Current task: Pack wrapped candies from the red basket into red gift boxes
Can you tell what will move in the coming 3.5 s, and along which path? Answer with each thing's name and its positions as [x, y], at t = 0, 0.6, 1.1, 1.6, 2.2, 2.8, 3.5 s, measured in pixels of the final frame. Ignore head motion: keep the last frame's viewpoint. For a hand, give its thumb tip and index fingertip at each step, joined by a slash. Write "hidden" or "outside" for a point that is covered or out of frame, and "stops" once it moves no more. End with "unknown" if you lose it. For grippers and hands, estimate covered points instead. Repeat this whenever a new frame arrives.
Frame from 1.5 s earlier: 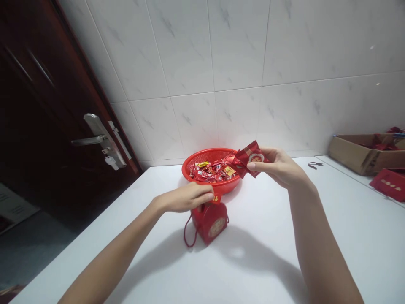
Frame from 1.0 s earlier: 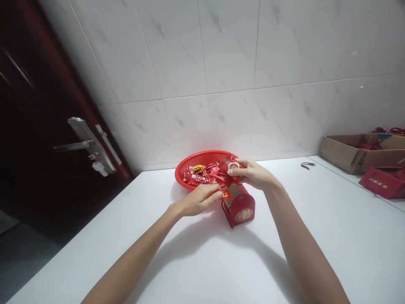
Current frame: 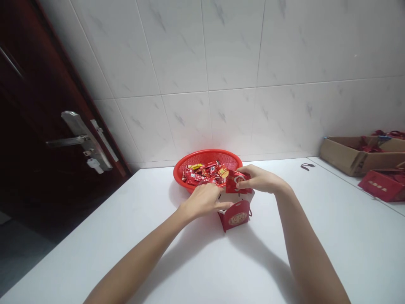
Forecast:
red gift box with red cord and gold emblem: [235, 212] [236, 216] [236, 217] [235, 215] [224, 216] [219, 214] [219, 218]
bunch of red wrapped candies: [237, 182] [234, 195] [233, 215] [236, 215] hidden hidden hidden
left hand: [231, 204]/[218, 205] [233, 210]/[224, 203] [239, 230]/[226, 204] [242, 228]/[233, 203] [233, 214]/[235, 199] [223, 208]/[226, 186] [224, 211]/[227, 209]
right hand: [239, 188]/[241, 185] [237, 195]/[236, 192] [239, 202]/[233, 200] [248, 210]/[233, 206] [225, 215]/[223, 196] [231, 211]/[226, 198] [226, 225]/[225, 196]

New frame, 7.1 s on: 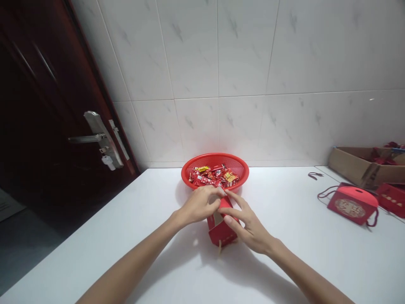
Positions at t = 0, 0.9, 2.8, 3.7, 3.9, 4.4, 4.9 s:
bunch of red and pink wrapped candies: hidden hidden [230, 159] [230, 159] [229, 164] [224, 167] [224, 166]
left hand: [218, 200]/[226, 200] [203, 205]/[220, 195] [233, 166]/[233, 160] [225, 154]/[224, 160] unknown
right hand: [226, 217]/[216, 213] [233, 197]/[236, 204] [232, 157]/[230, 159] [234, 157]/[232, 158] [232, 160]/[230, 159] [226, 167]/[225, 166] [224, 168]/[224, 167]

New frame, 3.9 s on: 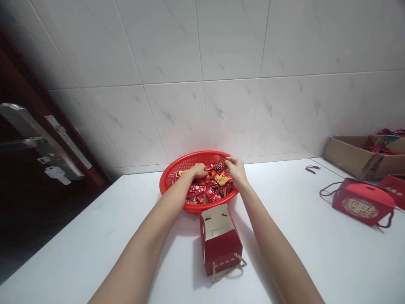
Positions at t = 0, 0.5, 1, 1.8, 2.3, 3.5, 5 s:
right hand: [224, 161]/[222, 160] [217, 170]/[216, 169] [214, 171]/[215, 170] [225, 158]/[229, 160] [226, 158]/[229, 160] [223, 159]/[228, 161] [222, 161]/[226, 158]

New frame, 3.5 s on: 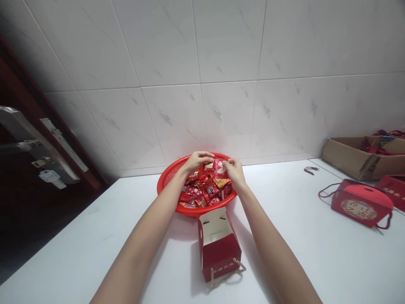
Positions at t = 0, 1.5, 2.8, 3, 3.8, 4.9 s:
yellow wrapped candy: hidden hidden [190, 178] [190, 178] [190, 178] [198, 165]
left hand: [215, 161]/[214, 159] [200, 180]/[198, 175] [204, 160]/[206, 162] [207, 159]/[205, 162] [220, 159]/[217, 164] [199, 167]/[197, 166]
right hand: [222, 161]/[227, 163] [221, 163]/[225, 160] [219, 161]/[222, 160] [219, 161]/[223, 160] [215, 165]/[217, 160] [220, 162]/[223, 160]

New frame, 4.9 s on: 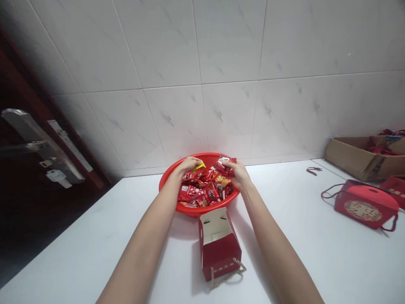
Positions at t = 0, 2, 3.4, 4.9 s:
red gift box with gold rope handle: [220, 247] [220, 247] [220, 247] [225, 264]
bunch of red and pink wrapped candies: [225, 165] [225, 165] [222, 169] [221, 224]
yellow wrapped candy: [199, 165] [190, 170] stops
right hand: [220, 162]/[224, 160] [220, 162]/[224, 161] [217, 158]/[217, 163] [215, 233]/[218, 233]

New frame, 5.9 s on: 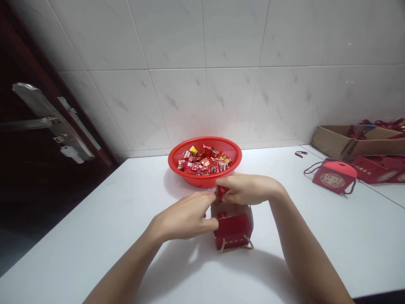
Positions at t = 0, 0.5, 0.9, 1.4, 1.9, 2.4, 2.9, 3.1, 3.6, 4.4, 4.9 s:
red gift box with gold rope handle: [233, 225] [227, 212] [230, 209] [227, 211] [224, 209] [224, 209] [226, 210] [226, 209] [226, 203] stops
bunch of red and pink wrapped candies: [223, 193] [223, 190] [227, 195] [226, 199] [223, 200] [221, 200] [219, 200] [218, 200] [224, 197] stops
left hand: [215, 218]/[214, 217] [208, 196]/[217, 202] [219, 212]/[220, 207] [216, 214]/[212, 207] [215, 212]/[211, 206] [217, 211]/[214, 205] [219, 214]/[213, 205] [219, 212]/[214, 204] [222, 208]/[219, 200] [224, 200]/[220, 191] [212, 197]/[220, 197]
right hand: [230, 199]/[228, 199] [228, 191]/[231, 189] [232, 186]/[234, 185] [227, 188]/[229, 191] [227, 187]/[222, 190] [227, 191]/[222, 197] [221, 212]/[219, 209] [222, 201]/[222, 202] [234, 189]/[220, 183] [234, 193]/[231, 184] [239, 187]/[234, 184]

